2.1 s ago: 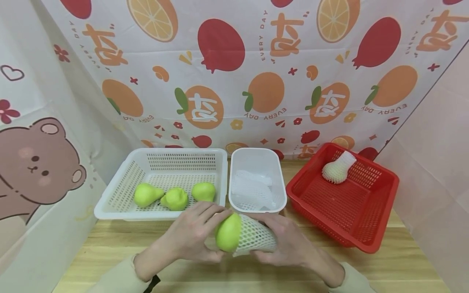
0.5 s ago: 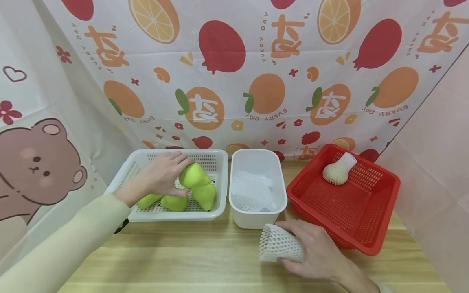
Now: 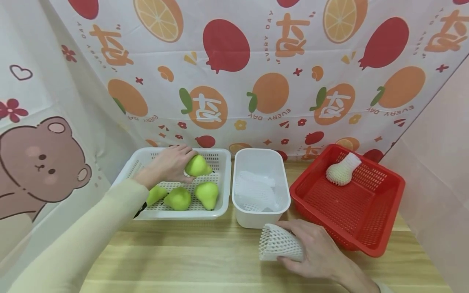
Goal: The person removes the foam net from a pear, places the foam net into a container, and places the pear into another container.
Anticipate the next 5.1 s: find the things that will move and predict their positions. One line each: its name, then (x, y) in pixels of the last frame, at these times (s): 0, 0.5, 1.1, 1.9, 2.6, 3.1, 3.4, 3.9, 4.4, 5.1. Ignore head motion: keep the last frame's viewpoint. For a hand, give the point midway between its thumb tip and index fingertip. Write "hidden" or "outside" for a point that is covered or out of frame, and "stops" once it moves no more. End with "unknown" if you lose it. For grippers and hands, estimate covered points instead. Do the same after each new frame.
green pear: (197, 166) (199, 169) (199, 175) stops
white foam net: (281, 244) (279, 244) (279, 239) (287, 227) (288, 224) (285, 204) (278, 191) (265, 168) (253, 165) (258, 171)
left hand: (182, 168) (184, 172) (182, 177) (177, 175) (179, 184) (181, 194) (182, 201) (185, 213) (187, 219) (185, 221)
right hand: (264, 243) (263, 242) (262, 238) (275, 229) (276, 224) (275, 205) (268, 191) (252, 171) (240, 165) (248, 160)

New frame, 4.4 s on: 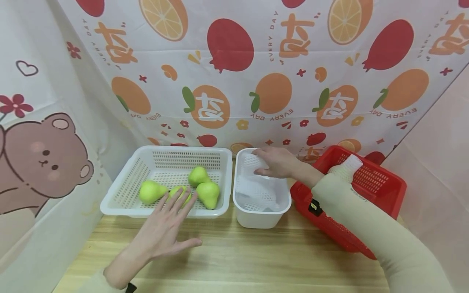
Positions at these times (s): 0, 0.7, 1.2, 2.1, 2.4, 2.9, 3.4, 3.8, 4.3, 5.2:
white foam net: (348, 166) (348, 166) (348, 166) (348, 166) (348, 166) (348, 166) (343, 169) (340, 170) (337, 171) (333, 172)
right hand: (242, 165) (250, 160) (279, 150) (331, 151) (339, 156) (342, 162) (342, 166) (337, 170) (330, 173) (325, 175)

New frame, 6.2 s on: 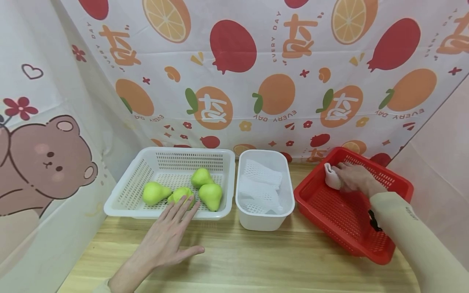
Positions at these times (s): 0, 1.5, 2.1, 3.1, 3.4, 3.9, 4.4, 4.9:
green pear: (335, 179) (335, 179) (328, 179) (313, 207) (304, 221) (285, 241) (273, 256) (268, 265)
white foam net: (333, 177) (331, 176) (325, 176) (315, 203) (305, 216) (287, 238) (272, 252) (267, 262)
right hand: (325, 179) (323, 180) (316, 181) (305, 210) (294, 223) (276, 243) (262, 257) (256, 267)

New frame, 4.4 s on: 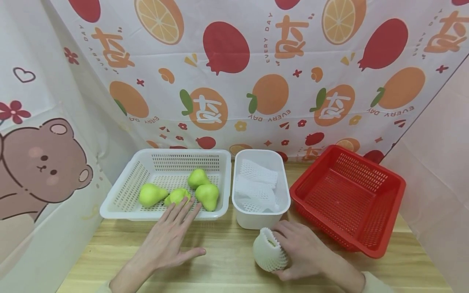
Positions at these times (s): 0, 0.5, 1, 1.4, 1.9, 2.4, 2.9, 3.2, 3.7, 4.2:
green pear: (270, 254) (265, 263) (265, 265) (264, 265) (257, 254) (251, 248) (250, 247) (248, 247) (244, 244) (242, 236)
white foam net: (269, 250) (264, 260) (263, 262) (263, 262) (258, 254) (255, 249) (256, 248) (257, 250) (253, 247) (252, 237)
left hand: (190, 228) (192, 227) (191, 228) (193, 230) (211, 243) (229, 244) (237, 246) (234, 246) (229, 244) (227, 237)
right hand: (259, 255) (253, 265) (251, 267) (251, 267) (245, 258) (239, 253) (239, 252) (241, 253) (249, 249) (243, 243)

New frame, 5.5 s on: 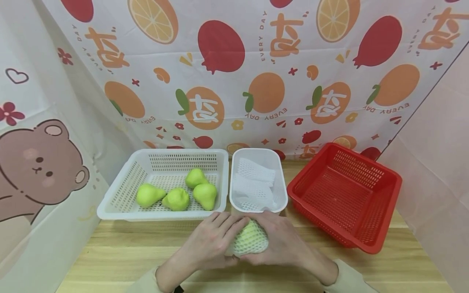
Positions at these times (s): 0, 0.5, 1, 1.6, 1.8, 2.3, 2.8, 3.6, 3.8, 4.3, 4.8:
green pear: (248, 238) (252, 238) (252, 238) (248, 239) (248, 238) (240, 235) (227, 227) (194, 204) (187, 199) stops
white foam net: (251, 239) (254, 241) (253, 240) (251, 241) (250, 241) (250, 236) (257, 231) (267, 225) stops
left hand: (233, 239) (221, 235) (223, 239) (231, 241) (232, 242) (223, 235) (209, 226) (175, 205) (170, 201) (167, 196) (171, 196)
right hand: (229, 238) (233, 241) (233, 241) (231, 240) (232, 239) (234, 236) (243, 233) (260, 227) stops

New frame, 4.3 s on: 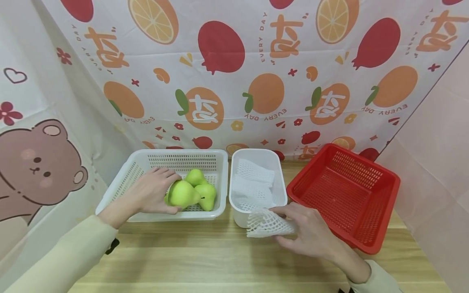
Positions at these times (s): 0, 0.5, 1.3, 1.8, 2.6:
green pear: (183, 195) (186, 196) (193, 203) stops
white foam net: (268, 224) (268, 222) (265, 212) (264, 200) (252, 193)
left hand: (167, 196) (170, 197) (171, 198) (171, 199) (173, 212)
right hand: (260, 226) (259, 224) (257, 215) (256, 204) (242, 196)

